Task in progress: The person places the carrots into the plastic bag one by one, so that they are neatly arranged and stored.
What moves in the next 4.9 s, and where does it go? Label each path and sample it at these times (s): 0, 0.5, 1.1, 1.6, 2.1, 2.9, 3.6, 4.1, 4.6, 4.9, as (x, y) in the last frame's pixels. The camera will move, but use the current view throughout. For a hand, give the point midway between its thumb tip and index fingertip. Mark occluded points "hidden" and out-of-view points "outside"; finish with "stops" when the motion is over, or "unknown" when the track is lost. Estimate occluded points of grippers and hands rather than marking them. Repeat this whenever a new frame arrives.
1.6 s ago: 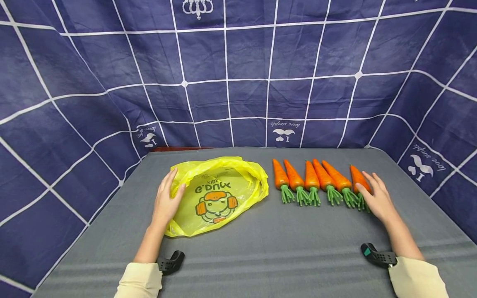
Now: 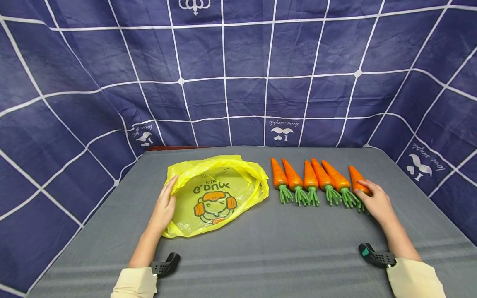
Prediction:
orange carrot with green top: (359, 184) (359, 185) (359, 186) (360, 188) (362, 188) (358, 180) (340, 176) (327, 176) (312, 179) (304, 183)
right hand: (360, 185) (359, 189) (359, 189) (360, 190) (362, 189) (357, 182) (340, 179) (326, 180) (313, 184) (304, 189)

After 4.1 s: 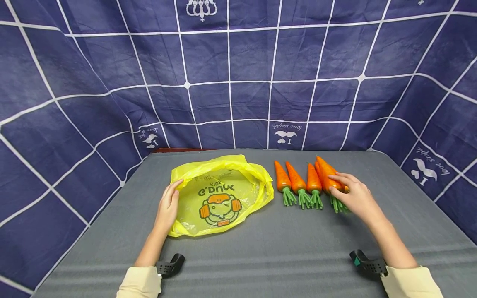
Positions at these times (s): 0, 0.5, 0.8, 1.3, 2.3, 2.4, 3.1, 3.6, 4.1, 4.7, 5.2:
orange carrot with green top: (331, 178) (315, 180) (308, 184) (297, 190) (276, 206) (272, 207) (254, 207) (236, 203) (220, 200) (204, 197) (192, 197)
right hand: (330, 183) (316, 187) (308, 191) (296, 199) (276, 216) (273, 219) (253, 216) (233, 211) (216, 208) (198, 203) (184, 202)

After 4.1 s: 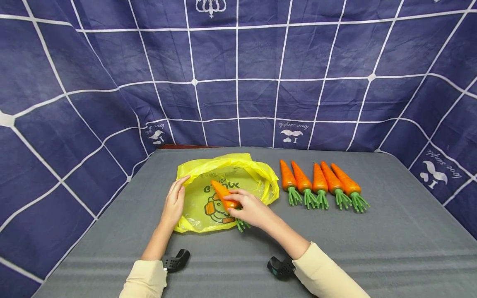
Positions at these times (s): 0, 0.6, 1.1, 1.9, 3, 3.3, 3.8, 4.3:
orange carrot with green top: (226, 198) (209, 194) (198, 194) (193, 196) stops
right hand: (222, 205) (203, 200) (190, 199) (183, 199) (187, 197) (199, 194) (224, 191) (246, 190)

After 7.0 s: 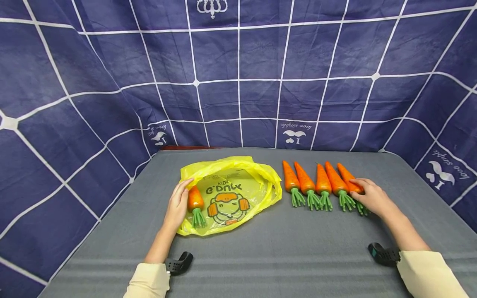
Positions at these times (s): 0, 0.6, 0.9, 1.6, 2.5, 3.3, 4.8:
orange carrot with green top: (352, 183) (347, 176) (335, 177) (311, 187) (279, 205) (249, 206) (208, 193)
right hand: (352, 187) (347, 182) (336, 183) (312, 194) (279, 211) (247, 212) (201, 194)

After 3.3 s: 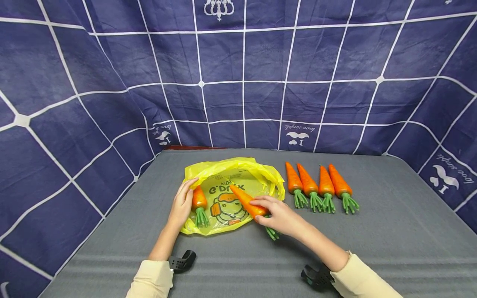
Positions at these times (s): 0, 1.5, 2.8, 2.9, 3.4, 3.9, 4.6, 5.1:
orange carrot with green top: (253, 206) (212, 192) stops
right hand: (250, 212) (205, 193) (206, 194) (207, 194) (222, 197) (241, 196) (277, 193) (307, 189)

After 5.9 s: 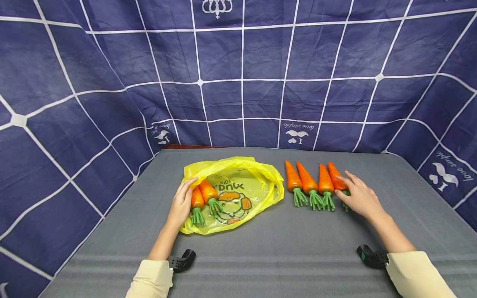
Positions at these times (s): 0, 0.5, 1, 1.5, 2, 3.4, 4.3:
orange carrot with green top: (338, 181) (338, 181) (339, 181) (342, 182) (339, 179) (300, 188) (268, 198)
right hand: (336, 186) (334, 188) (337, 190) (341, 191) (338, 188) (299, 201) (267, 211)

